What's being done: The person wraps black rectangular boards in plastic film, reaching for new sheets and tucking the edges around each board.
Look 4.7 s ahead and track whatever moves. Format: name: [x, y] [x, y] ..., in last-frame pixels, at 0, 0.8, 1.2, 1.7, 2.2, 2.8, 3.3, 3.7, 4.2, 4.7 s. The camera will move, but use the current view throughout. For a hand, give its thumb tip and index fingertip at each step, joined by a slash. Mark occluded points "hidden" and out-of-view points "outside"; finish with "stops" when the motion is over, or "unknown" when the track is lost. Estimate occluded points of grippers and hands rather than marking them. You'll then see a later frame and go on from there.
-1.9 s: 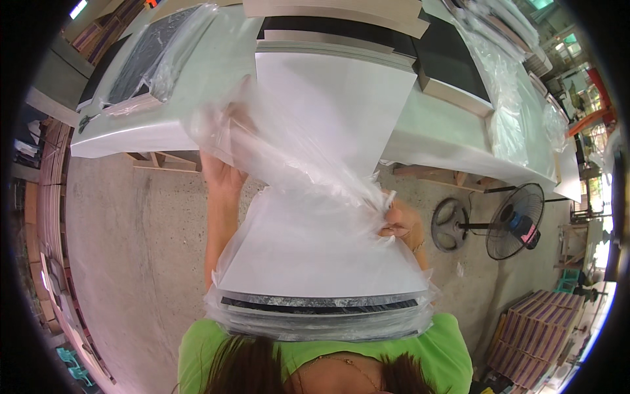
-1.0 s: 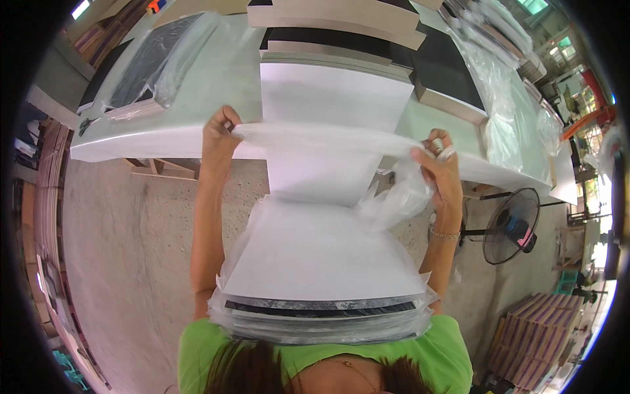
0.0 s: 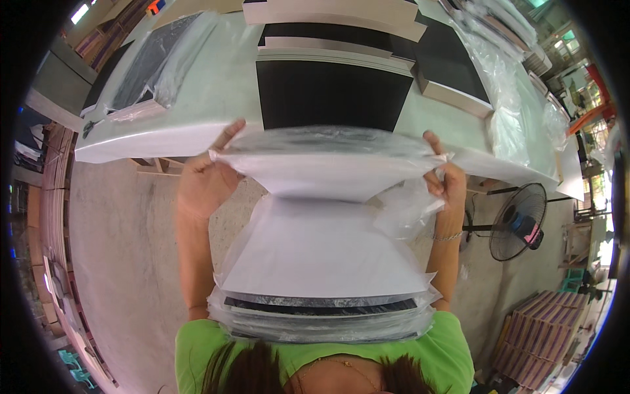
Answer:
black and white rectangular board: [325, 169] [320, 261] stops
clear plastic sleeve: [330, 146] [320, 264] stops
clear plastic sleeve: [406, 207] [398, 180] [360, 157] [341, 177] [350, 177] [352, 185] [322, 154] [357, 187] [348, 198] [344, 196]
clear plastic sleeve: hidden hidden hidden hidden hidden hidden [425, 220] [445, 223] [381, 155] hidden
left hand: [219, 148]/[244, 122] [305, 177]/[315, 165] [334, 152]/[334, 144] [332, 155]/[331, 162] [328, 158]/[320, 163] [332, 169]/[325, 173] [255, 131]/[263, 127] [331, 158]/[334, 163] [349, 178]/[345, 179] [341, 173]/[340, 177]
right hand: [438, 160]/[424, 137] [446, 142]/[419, 121] [372, 164]/[393, 108] [370, 174]/[366, 126] [372, 170]/[371, 137] [350, 177]/[353, 171] [464, 260]/[467, 259] [466, 178]/[465, 178] [363, 187]/[358, 173] [364, 183]/[359, 176]

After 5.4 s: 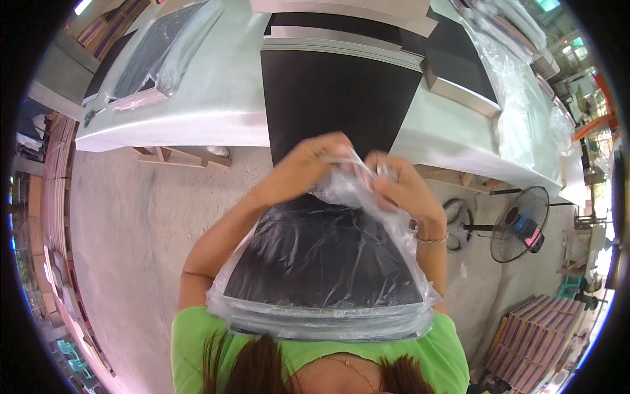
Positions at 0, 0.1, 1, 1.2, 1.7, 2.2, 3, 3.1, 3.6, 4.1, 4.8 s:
black and white rectangular board: [337, 110] [337, 110] [337, 110] [337, 110] [337, 110] [334, 125] [331, 170] [328, 178] [327, 239] stops
clear plastic sleeve: [352, 187] [355, 194] [354, 175] [358, 168] [327, 151] [346, 80] [336, 152] [329, 177] [327, 243] stops
clear plastic sleeve: hidden hidden hidden [393, 197] [378, 214] [393, 178] [400, 217] [395, 219] [396, 206] [387, 174] [363, 185]
left hand: [347, 162]/[351, 157] [316, 140]/[328, 139] [273, 132]/[308, 137] [280, 177]/[313, 183] [227, 114]/[248, 98] [255, 88]/[272, 47] [228, 141]/[255, 123] [233, 166]/[253, 157] [261, 179]/[263, 177] [391, 165]/[384, 145] [369, 155]/[364, 156]
right hand: [370, 184]/[370, 186] [406, 222]/[393, 216] [454, 155]/[425, 138] [447, 154]/[415, 136] [436, 187]/[401, 184] [437, 105]/[439, 82] [434, 162]/[429, 155] [418, 184]/[416, 181] [427, 164]/[412, 166] [478, 146]/[413, 77] [433, 149]/[385, 108]

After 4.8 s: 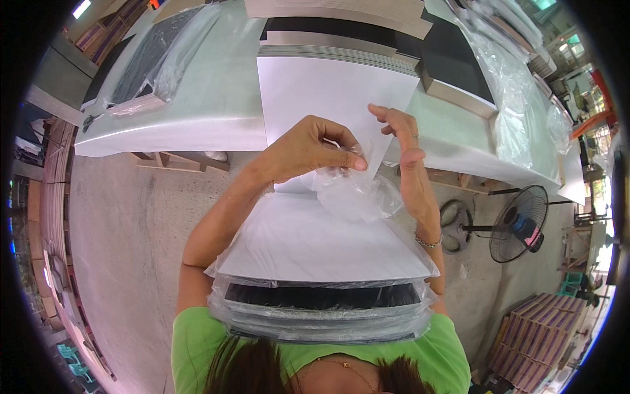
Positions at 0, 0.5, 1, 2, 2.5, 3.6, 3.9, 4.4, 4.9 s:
black and white rectangular board: [330, 106] [330, 106] [330, 106] [330, 106] [330, 106] [324, 133] [314, 158] [317, 247] [321, 252]
clear plastic sleeve: [356, 189] [358, 189] [346, 190] [355, 179] [370, 172] [320, 92] [312, 128] [317, 245] [321, 256]
left hand: [362, 159]/[357, 160] [363, 158]/[361, 160] [349, 155]/[341, 158] [306, 166]/[323, 161] [276, 172]/[302, 176] [240, 99]/[260, 59] [227, 121]/[232, 85] [250, 198]/[263, 187] [266, 183]/[269, 179]
right hand: [424, 152]/[376, 111] [364, 172]/[369, 142] [358, 160]/[358, 151] [443, 138]/[420, 130] [456, 154]/[437, 127] [426, 100]/[421, 75] [451, 126]/[453, 106] [391, 206]/[384, 195] [367, 192]/[366, 187]

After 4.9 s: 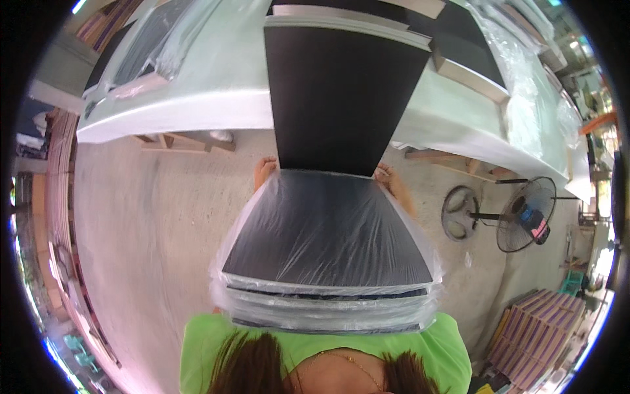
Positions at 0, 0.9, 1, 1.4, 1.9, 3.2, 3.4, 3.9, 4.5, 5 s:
clear plastic sleeve: hidden [511, 103] [511, 102] [517, 102] [519, 100] [370, 164] [367, 159] [348, 152] [333, 163] [330, 143]
left hand: [271, 163]/[274, 159] [257, 193]/[257, 192] [255, 194]/[255, 193] [246, 192]/[246, 192] [233, 93]/[226, 76] [325, 160]/[328, 141] [331, 136]/[331, 134] [313, 129]/[311, 126] [336, 133]/[337, 138] [264, 114]/[273, 115]
right hand: [374, 172]/[373, 167] [507, 120]/[509, 125] [507, 121]/[508, 126] [518, 121]/[518, 126] [519, 86]/[517, 81] [421, 84]/[415, 88] [384, 103]/[405, 72] [361, 129]/[364, 88] [333, 145]/[340, 131] [454, 161]/[449, 155]

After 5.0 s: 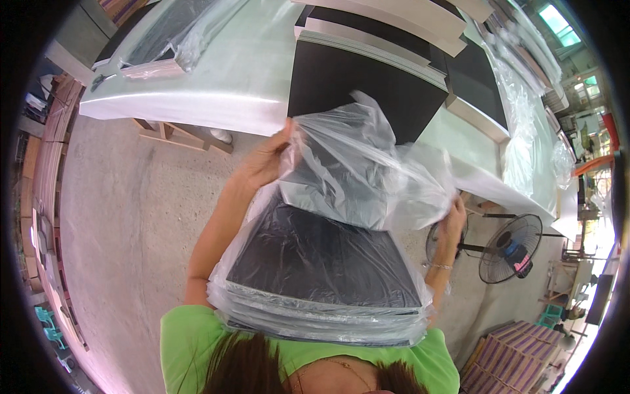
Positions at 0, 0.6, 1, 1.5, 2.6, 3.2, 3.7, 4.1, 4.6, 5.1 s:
black and white rectangular board: [362, 89] [362, 89] [362, 89] [362, 89] [362, 89] [362, 89] [353, 139] [352, 170] [318, 240] [333, 244]
clear plastic sleeve: [340, 163] [366, 204] [371, 207] [377, 181] [374, 182] [367, 107] [369, 106] [357, 144] [318, 243] [331, 247]
clear plastic sleeve: [423, 187] [455, 227] [433, 212] [413, 231] [411, 230] [417, 195] [419, 181] [420, 212] [386, 199] [411, 176]
left hand: [284, 123]/[292, 125] [343, 161]/[340, 166] [369, 196]/[363, 188] [368, 154]/[361, 128] [280, 149]/[318, 154] [278, 91]/[292, 67] [261, 92]/[294, 54] [249, 112]/[285, 91] [275, 185]/[280, 180] [394, 180]/[394, 158]
right hand: [452, 196]/[448, 190] [486, 197]/[484, 197] [384, 195]/[369, 180] [409, 176]/[409, 172] [471, 189]/[451, 170] [447, 145]/[452, 131] [462, 150]/[461, 107] [462, 171]/[451, 143] [385, 206]/[382, 205] [487, 156]/[438, 112]

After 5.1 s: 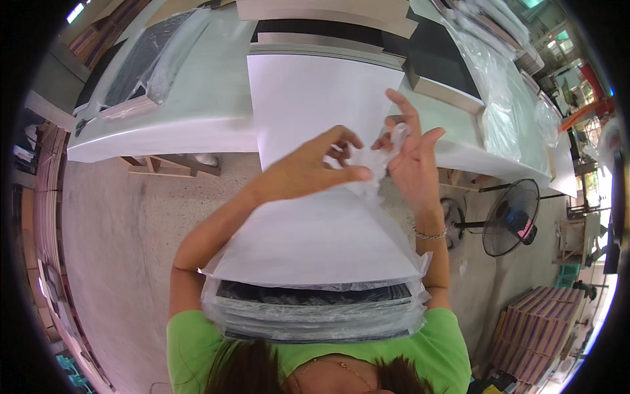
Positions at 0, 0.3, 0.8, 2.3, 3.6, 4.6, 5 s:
black and white rectangular board: [320, 108] [320, 108] [320, 108] [320, 108] [320, 108] [315, 123] [310, 135]
clear plastic sleeve: [376, 163] [362, 160] [346, 167] [344, 145] [353, 159] [324, 85] [322, 89]
left hand: [360, 170]/[358, 150] [340, 155]/[333, 151] [348, 149]/[344, 151] [333, 132]/[330, 113] [259, 192]/[289, 193] [230, 104]/[247, 57] [222, 108]/[240, 70]
right hand: [447, 125]/[391, 95] [441, 128]/[393, 94] [386, 151]/[359, 114] [378, 135]/[378, 135] [459, 127]/[425, 96] [413, 103]/[406, 72] [418, 108]/[413, 82]

